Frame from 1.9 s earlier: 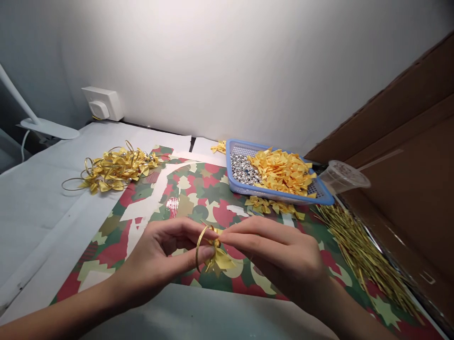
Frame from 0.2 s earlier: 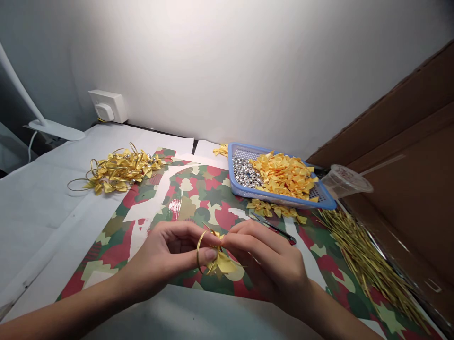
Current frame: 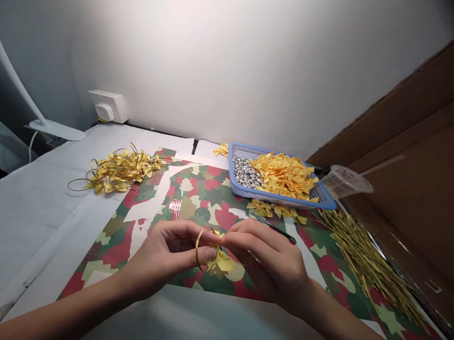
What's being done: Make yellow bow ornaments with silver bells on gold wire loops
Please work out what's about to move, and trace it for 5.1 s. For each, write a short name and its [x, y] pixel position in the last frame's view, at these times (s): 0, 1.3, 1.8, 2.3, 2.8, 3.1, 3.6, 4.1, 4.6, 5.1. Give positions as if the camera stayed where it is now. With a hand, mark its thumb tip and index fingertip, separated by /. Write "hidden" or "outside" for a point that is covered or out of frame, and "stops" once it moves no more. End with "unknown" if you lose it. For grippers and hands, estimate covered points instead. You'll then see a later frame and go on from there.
yellow ribbon bow with gold wire loop: [217, 250] [217, 250] [217, 250] [217, 249] [216, 249] [214, 241] [211, 239] [214, 242] [211, 237] [214, 257]
left hand: [221, 251]/[220, 244] [219, 250]/[217, 245] [219, 251]/[218, 246] [219, 250]/[218, 244] [218, 252]/[218, 247] [213, 240]/[210, 232] [211, 239]/[207, 234] [214, 244]/[212, 238] [213, 238]/[212, 236] [215, 253]/[218, 257]
right hand: [236, 242]/[221, 248] [236, 241]/[221, 251] [236, 243]/[221, 251] [234, 243]/[219, 249] [234, 245]/[217, 249] [229, 238]/[218, 240] [234, 233]/[227, 242] [230, 239]/[228, 245] [249, 237]/[240, 233] [218, 251]/[211, 256]

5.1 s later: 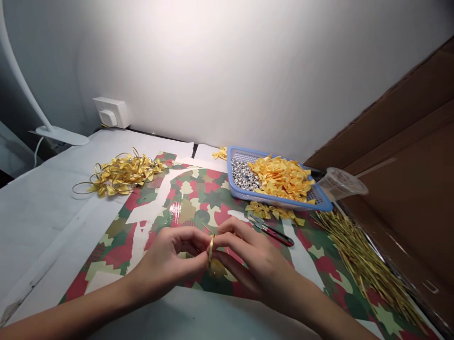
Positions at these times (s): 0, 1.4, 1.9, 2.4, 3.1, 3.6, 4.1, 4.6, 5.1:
yellow ribbon bow with gold wire loop: [214, 257] [215, 259] [213, 254] [213, 244] stops
left hand: [215, 253]/[218, 257] [219, 262]/[218, 260] [214, 252]/[213, 245] [214, 241]/[195, 240] [215, 242]/[193, 239] [213, 239]/[192, 241] stops
right hand: [217, 250]/[210, 256] [266, 241]/[264, 249] [265, 239]/[264, 248] [234, 246]/[227, 258] [239, 243]/[225, 255] [239, 243]/[224, 255] [242, 245]/[223, 255] [244, 248]/[224, 259] [244, 249]/[224, 260]

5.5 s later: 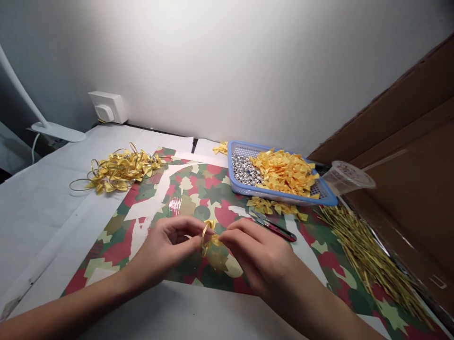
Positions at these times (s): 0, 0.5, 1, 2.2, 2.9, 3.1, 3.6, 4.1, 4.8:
yellow ribbon bow with gold wire loop: [210, 237] [211, 233] [211, 232] [209, 231] [210, 233] [209, 233] [208, 231] [206, 230] [203, 222]
left hand: [210, 234]/[211, 241] [212, 236]/[215, 236] [211, 235]/[214, 232] [214, 237]/[200, 231] [214, 238]/[213, 233] [214, 235]/[214, 232] [212, 234]/[212, 227] [211, 233]/[210, 224] [206, 224]/[181, 219]
right hand: [236, 241]/[218, 250] [230, 236]/[218, 243] [231, 235]/[221, 244] [232, 233]/[221, 243] [231, 233]/[221, 245] [229, 232]/[221, 241] [222, 231]/[216, 238] [216, 232]/[214, 237] [213, 229]/[218, 229]

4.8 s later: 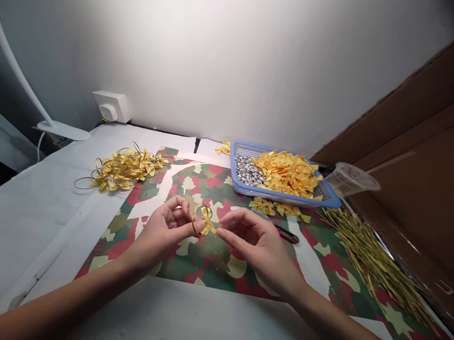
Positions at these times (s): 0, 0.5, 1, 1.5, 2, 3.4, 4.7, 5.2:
yellow ribbon bow with gold wire loop: [206, 222] [207, 223] [217, 249] [219, 253] [215, 261] [215, 254] [218, 261] [219, 261]
left hand: [209, 224]/[184, 218] [211, 227]/[179, 221] [214, 245]/[188, 238] [214, 246]/[188, 240] [210, 265]/[195, 256] [203, 266]/[197, 271] [214, 255]/[191, 248] [214, 264]/[194, 246]
right hand: [216, 229]/[221, 229] [217, 229]/[236, 243] [231, 222]/[216, 213] [219, 242]/[212, 249] [223, 258]/[226, 272] [224, 259]/[224, 280] [218, 243]/[217, 256] [221, 227]/[221, 236]

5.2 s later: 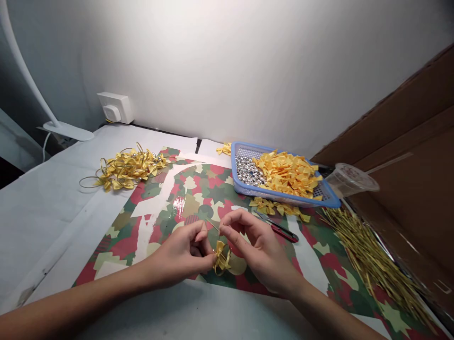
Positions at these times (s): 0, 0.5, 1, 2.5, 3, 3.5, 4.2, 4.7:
yellow ribbon bow with gold wire loop: [221, 257] [221, 257] [221, 258] [217, 249] [215, 248] [215, 249] [210, 228] [212, 228]
left hand: [215, 260]/[196, 243] [213, 263]/[196, 245] [213, 264]/[197, 244] [217, 250]/[199, 242] [218, 248]/[199, 240] [216, 252]/[199, 241] [209, 226]/[189, 225] [211, 230]/[192, 232]
right hand: [222, 225]/[223, 233] [238, 217]/[238, 223] [243, 217]/[243, 223] [224, 255]/[224, 268] [235, 230]/[231, 237] [230, 237]/[230, 246] [218, 233]/[213, 232] [213, 234]/[224, 236]

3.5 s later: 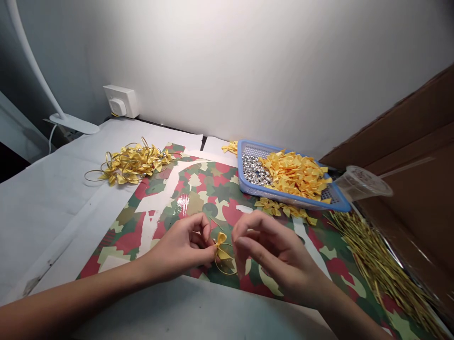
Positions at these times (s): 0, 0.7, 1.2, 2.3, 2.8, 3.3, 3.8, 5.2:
yellow ribbon bow with gold wire loop: [221, 248] [215, 226] [218, 227] [220, 225] [220, 226] [219, 224] [221, 224] [220, 227]
left hand: [221, 251]/[204, 239] [214, 224]/[194, 222] [216, 228]/[197, 230] [224, 233]/[215, 228] [225, 231]/[213, 227] [218, 228]/[211, 220] [220, 229]/[218, 230] [219, 231]/[216, 242]
right hand: [238, 237]/[238, 246] [224, 232]/[219, 230] [220, 232]/[230, 235] [223, 229]/[229, 231] [225, 228]/[233, 234] [222, 230]/[232, 232] [223, 230]/[238, 237] [221, 235]/[236, 238]

